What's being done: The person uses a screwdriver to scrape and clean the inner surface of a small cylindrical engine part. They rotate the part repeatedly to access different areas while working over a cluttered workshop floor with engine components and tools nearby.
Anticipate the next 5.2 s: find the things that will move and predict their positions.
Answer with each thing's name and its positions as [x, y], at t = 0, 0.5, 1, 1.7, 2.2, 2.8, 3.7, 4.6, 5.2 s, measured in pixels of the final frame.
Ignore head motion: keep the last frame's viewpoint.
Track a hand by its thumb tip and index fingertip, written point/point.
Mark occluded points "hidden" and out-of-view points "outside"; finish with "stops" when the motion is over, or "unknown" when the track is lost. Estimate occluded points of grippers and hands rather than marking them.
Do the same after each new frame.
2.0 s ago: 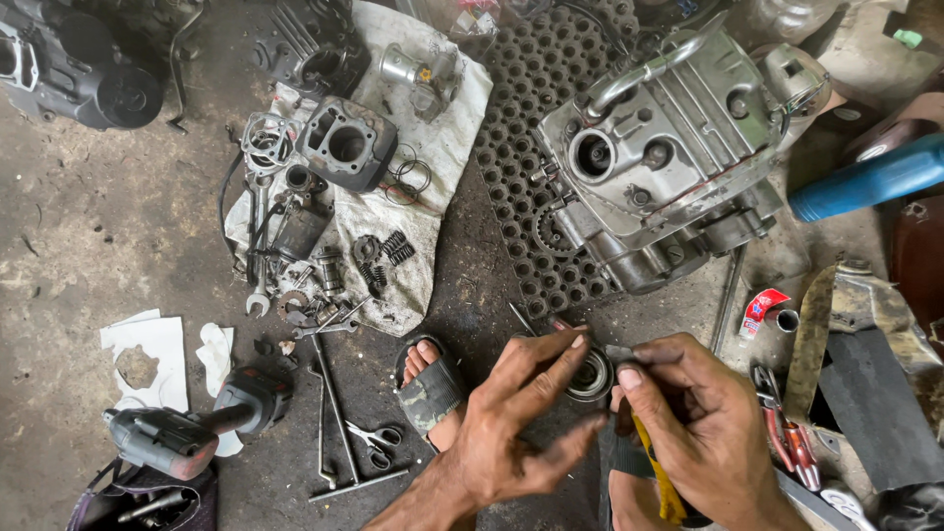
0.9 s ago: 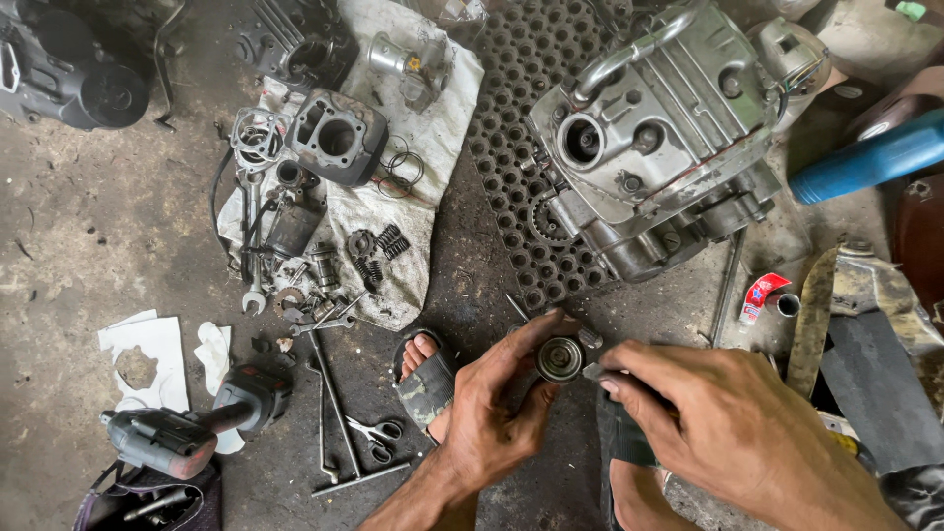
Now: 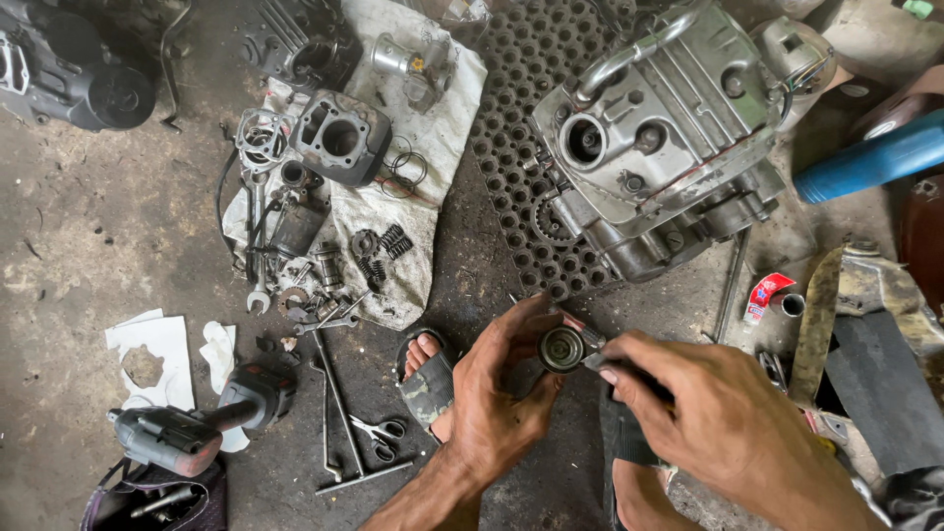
small round metal engine cap: [561, 348] [560, 349] [555, 350] [549, 348] [549, 347] [559, 360] [572, 357] [559, 337] [555, 326]
yellow-handled screwdriver-like scraper: [681, 395] [667, 389] [673, 382] [651, 387] [665, 411] [660, 342] [633, 378] [668, 352] [652, 363]
left hand: [547, 376]/[542, 298] [560, 378]/[535, 297] [565, 374]/[525, 300] [555, 362]/[520, 305] [551, 360]/[510, 293] [590, 390]/[546, 306] [553, 372]/[541, 304] [569, 371]/[551, 296] [544, 353]/[538, 291]
right hand: [607, 380]/[609, 367] [606, 376]/[602, 368] [613, 382]/[608, 371] [591, 379]/[593, 372] [605, 365]/[599, 358] [620, 321]/[613, 320] [561, 382]/[565, 341] [616, 347]/[620, 345] [597, 351]/[599, 345]

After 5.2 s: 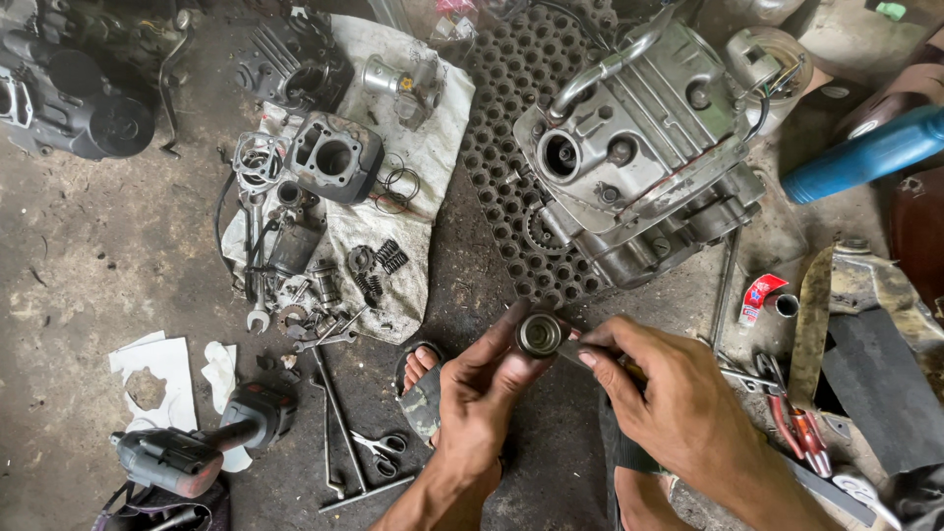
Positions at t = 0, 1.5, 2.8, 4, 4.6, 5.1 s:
small round metal engine cap: [540, 335] [538, 342] [549, 356] [540, 344] [544, 351] [548, 348]
yellow-handled screwdriver-like scraper: [637, 369] [666, 390] [692, 395] [676, 398] stops
left hand: [529, 362]/[524, 301] [533, 371]/[522, 296] [555, 392]/[547, 333] [543, 373]/[535, 322] [556, 388]/[529, 332] [559, 385]/[534, 337]
right hand: [583, 358]/[587, 353] [586, 354]/[594, 353] [599, 368]/[613, 369] [586, 374]/[587, 367] [585, 381]/[588, 376] [588, 370]/[592, 370]

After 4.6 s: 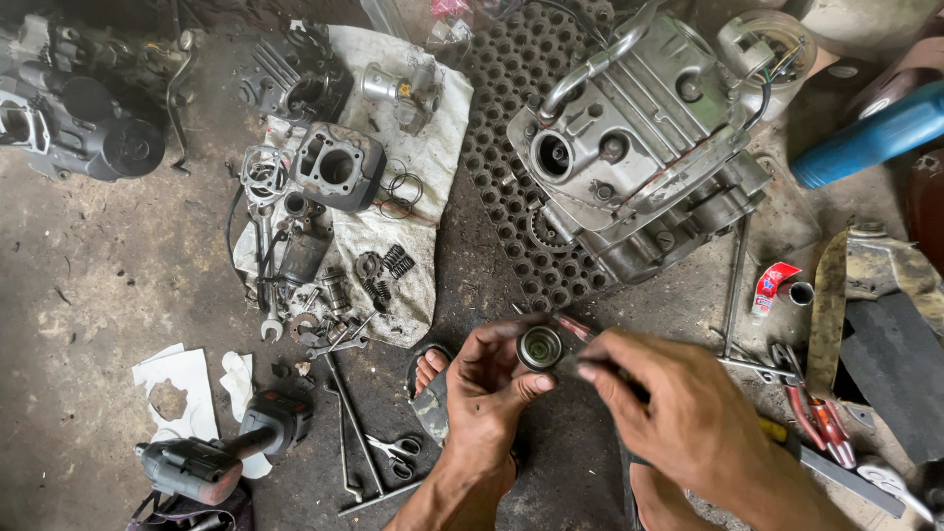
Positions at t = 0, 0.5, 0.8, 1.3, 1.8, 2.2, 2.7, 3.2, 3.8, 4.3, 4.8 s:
yellow-handled screwdriver-like scraper: [679, 395] [676, 391] [647, 376] [640, 379] [638, 379] [640, 380] [641, 385] [644, 389] [666, 372] [669, 370] [628, 381]
left hand: [553, 384]/[525, 330] [557, 382]/[531, 334] [555, 372]/[525, 314] [556, 370]/[525, 331] [542, 373]/[523, 334] [549, 374]/[524, 324] [549, 373]/[529, 346] [553, 379]/[518, 342] [528, 355]/[521, 310] [540, 368]/[518, 320] [548, 369]/[519, 329]
right hand: [583, 376]/[586, 372] [585, 365]/[590, 365] [589, 358]/[590, 353] [581, 366]/[580, 366] [579, 368]/[578, 367] [582, 367]/[581, 366] [581, 377]/[577, 381] [583, 376]/[582, 363] [591, 365]/[585, 345] [585, 365]/[577, 352] [566, 373]/[573, 336]

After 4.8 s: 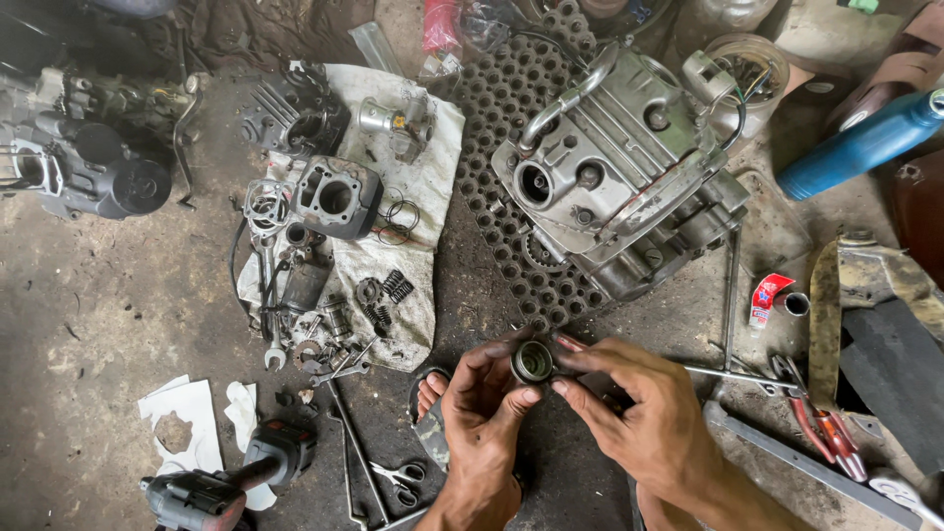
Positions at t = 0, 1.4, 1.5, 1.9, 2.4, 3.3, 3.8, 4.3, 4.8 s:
small round metal engine cap: [533, 363] [555, 381] [558, 383] [529, 366] [531, 370] [543, 375] [535, 374] [540, 383] [547, 390]
yellow-handled screwdriver-like scraper: [619, 401] [635, 462] [639, 458] [642, 449] [635, 398] [634, 418] [646, 410] [658, 402] [655, 397]
left hand: [540, 392]/[511, 353] [569, 418]/[540, 362] [569, 430]/[541, 362] [544, 398]/[515, 337] [550, 398]/[525, 342] [548, 402]/[527, 351] [544, 401]/[522, 354] [549, 411]/[530, 360] [554, 418]/[534, 363]
right hand: [559, 395]/[564, 358] [566, 391]/[569, 408] [559, 392]/[548, 383] [610, 345]/[562, 371] [579, 387]/[582, 382] [561, 408]/[589, 426] [637, 515]/[582, 409] [581, 402]/[579, 405] [570, 417]/[579, 404]

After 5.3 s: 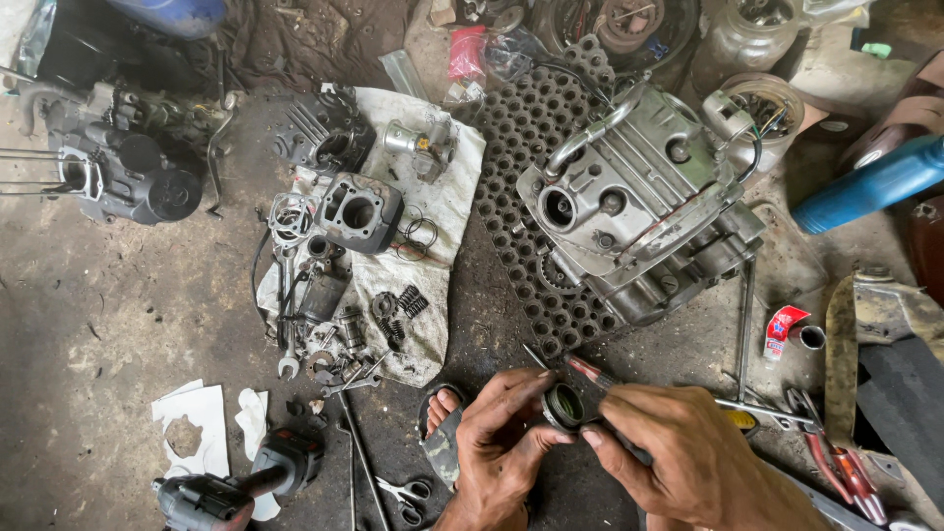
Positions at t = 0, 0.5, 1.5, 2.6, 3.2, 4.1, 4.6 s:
yellow-handled screwdriver-like scraper: [668, 420] [653, 457] [680, 430] [685, 435] stops
right hand: [587, 432]/[613, 444] [588, 455]/[621, 463] [601, 429]/[595, 401] [612, 420]/[595, 392] [601, 425]/[586, 396] [606, 425]/[587, 394] [601, 408]/[591, 390]

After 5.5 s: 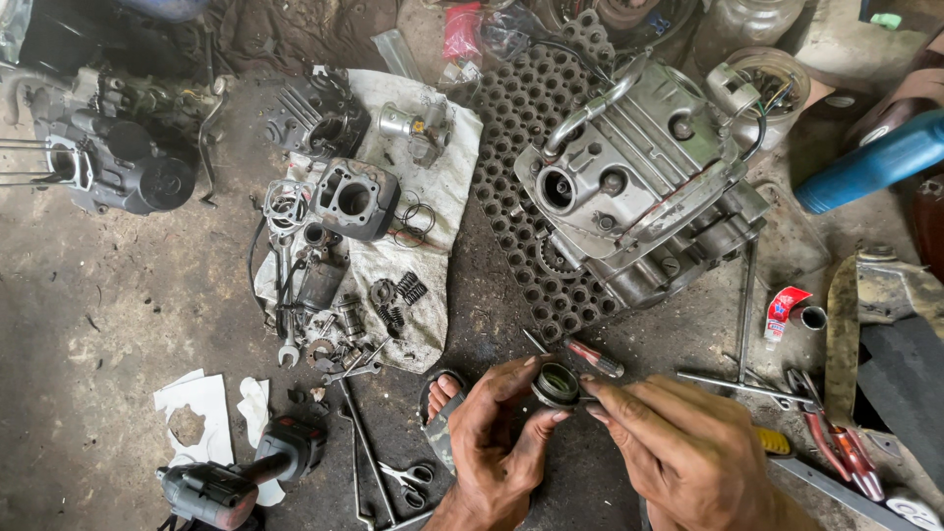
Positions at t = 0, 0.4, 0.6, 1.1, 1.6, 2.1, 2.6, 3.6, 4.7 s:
yellow-handled screwdriver-like scraper: [683, 419] [695, 418] [695, 419] [694, 430] [695, 425] [693, 428] [692, 426] [649, 434] [678, 429]
left hand: [563, 415]/[540, 369] [568, 414]/[544, 366] [568, 413]/[546, 365] [572, 412]/[564, 379] [576, 414]/[546, 372] [574, 414]/[546, 371] [573, 410]/[541, 364] [565, 406]/[545, 370] [570, 411]/[550, 364]
right hand: [601, 411]/[588, 382] [615, 413]/[591, 380] [612, 413]/[588, 379] [609, 415]/[589, 380] [606, 402]/[594, 378] [604, 411]/[583, 376] [602, 403]/[589, 376] [586, 409]/[592, 401] [605, 424]/[606, 408]

